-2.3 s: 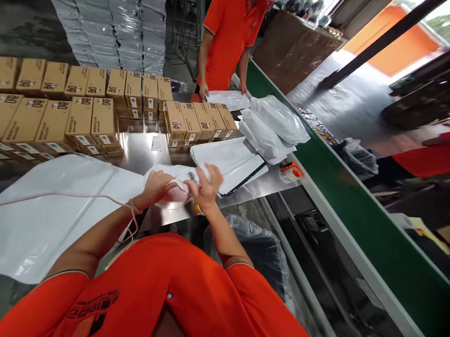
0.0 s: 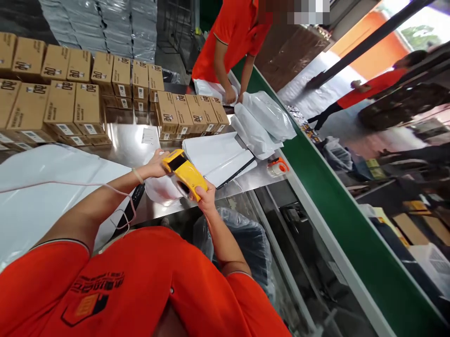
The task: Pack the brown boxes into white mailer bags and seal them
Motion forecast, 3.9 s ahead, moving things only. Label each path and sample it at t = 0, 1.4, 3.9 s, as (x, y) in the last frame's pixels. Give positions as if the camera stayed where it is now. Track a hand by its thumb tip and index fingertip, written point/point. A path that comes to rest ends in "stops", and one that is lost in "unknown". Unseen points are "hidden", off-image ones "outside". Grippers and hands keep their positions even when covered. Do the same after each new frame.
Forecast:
white mailer package: (163, 185) (160, 179) (181, 181)
yellow tape dispenser: (186, 175) (186, 178) (200, 226)
left hand: (174, 170)/(176, 167) (159, 154)/(155, 141) (188, 210)/(203, 195)
right hand: (191, 185)/(191, 184) (190, 181)/(193, 185) (209, 231)/(205, 233)

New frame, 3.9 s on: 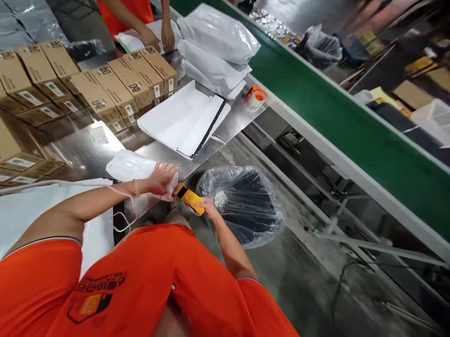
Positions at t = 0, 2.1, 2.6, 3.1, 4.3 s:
white mailer package: (139, 171) (145, 180) (141, 180) (138, 179) hidden
yellow tape dispenser: (190, 198) (196, 200) (184, 206) (184, 182) (163, 194)
left hand: (168, 192)/(179, 170) (117, 184)/(125, 159) unknown
right hand: (195, 201)/(196, 203) (194, 198)/(202, 202) (185, 202)/(191, 203) (185, 185)/(192, 193) (164, 196)/(170, 201)

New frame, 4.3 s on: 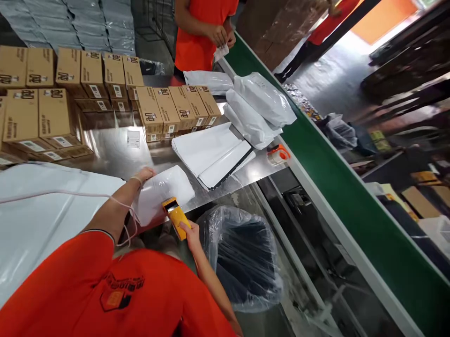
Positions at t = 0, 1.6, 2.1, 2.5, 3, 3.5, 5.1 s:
white mailer package: hidden (158, 187) (167, 197) (174, 205) (159, 202) (152, 196) (154, 175)
yellow tape dispenser: (177, 218) (161, 198) (179, 225) (186, 239) (211, 216) (195, 191) (195, 191)
right hand: (179, 221)/(180, 228) (160, 198)/(165, 207) (180, 230)/(186, 240) (183, 231)/(186, 240) (207, 222)/(208, 229) (180, 193)/(180, 190) (173, 191)/(176, 186)

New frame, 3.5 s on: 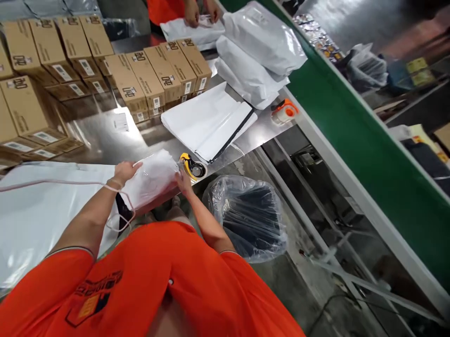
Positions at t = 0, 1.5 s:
white mailer package: (151, 180) (145, 159)
left hand: (141, 164)/(135, 168) (144, 177)/(141, 157)

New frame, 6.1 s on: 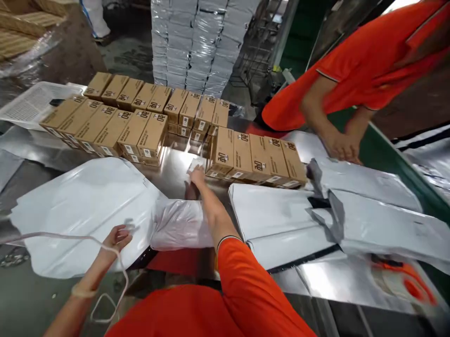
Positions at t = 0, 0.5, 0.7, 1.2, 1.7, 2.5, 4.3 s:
white shipping label: (195, 166) (164, 194) (171, 222) (189, 243) (160, 267) (158, 268) (164, 270)
left hand: (134, 237)/(125, 228) (146, 221)/(136, 205) (174, 230)/(172, 212) (191, 259)/(191, 229) (180, 260)/(178, 251) (179, 263)/(177, 251) (162, 251)/(153, 237)
right hand: (189, 173)/(196, 168) (177, 194)/(172, 192) (177, 226)/(172, 224) (188, 249)/(196, 249) (185, 249)/(186, 250) (176, 261)/(182, 262) (156, 268)/(161, 271)

